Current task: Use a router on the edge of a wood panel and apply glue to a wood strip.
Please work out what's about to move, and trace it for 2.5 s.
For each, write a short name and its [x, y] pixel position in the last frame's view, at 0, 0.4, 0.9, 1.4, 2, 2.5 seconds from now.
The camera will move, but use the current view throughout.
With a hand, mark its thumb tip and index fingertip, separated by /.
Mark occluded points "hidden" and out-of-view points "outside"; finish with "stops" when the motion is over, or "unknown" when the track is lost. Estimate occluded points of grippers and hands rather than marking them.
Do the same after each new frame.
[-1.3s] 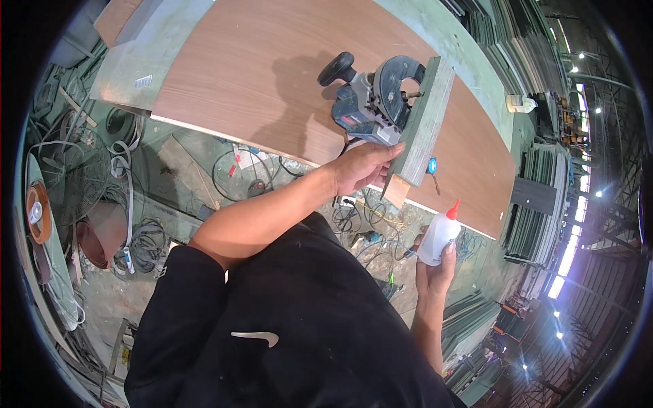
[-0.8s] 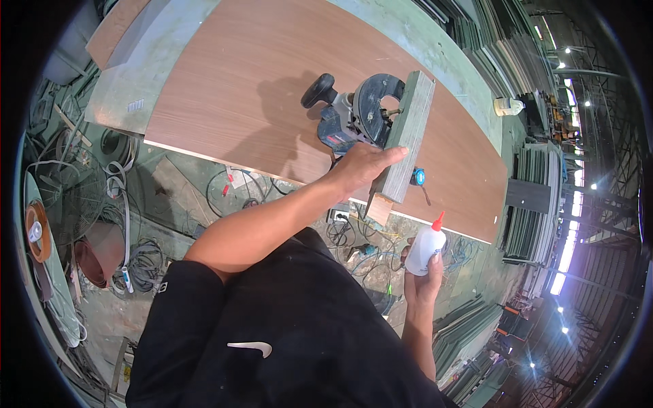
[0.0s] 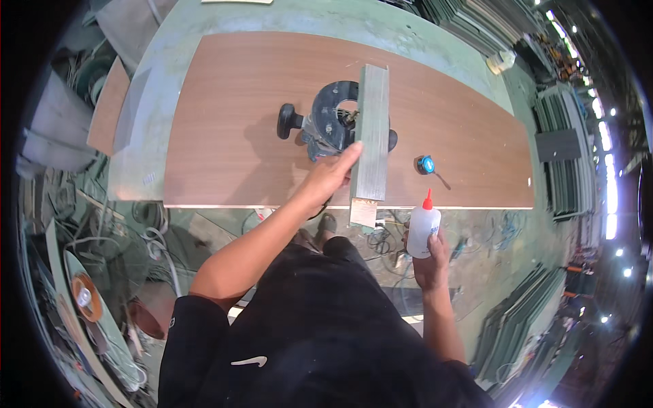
white glue bottle with red nozzle: [423, 228] [421, 178] [420, 152] [443, 138] [450, 153] [450, 156]
left hand: [356, 148]/[355, 173] [356, 147]/[353, 119] [374, 152]/[361, 122] [373, 140]/[360, 117] [375, 106]/[360, 82] [365, 95]/[342, 61]
right hand: [437, 236]/[423, 214] [422, 186]/[419, 167] [424, 158]/[411, 142] [444, 142]/[437, 128] [444, 152]/[453, 149] [453, 164]/[460, 163]

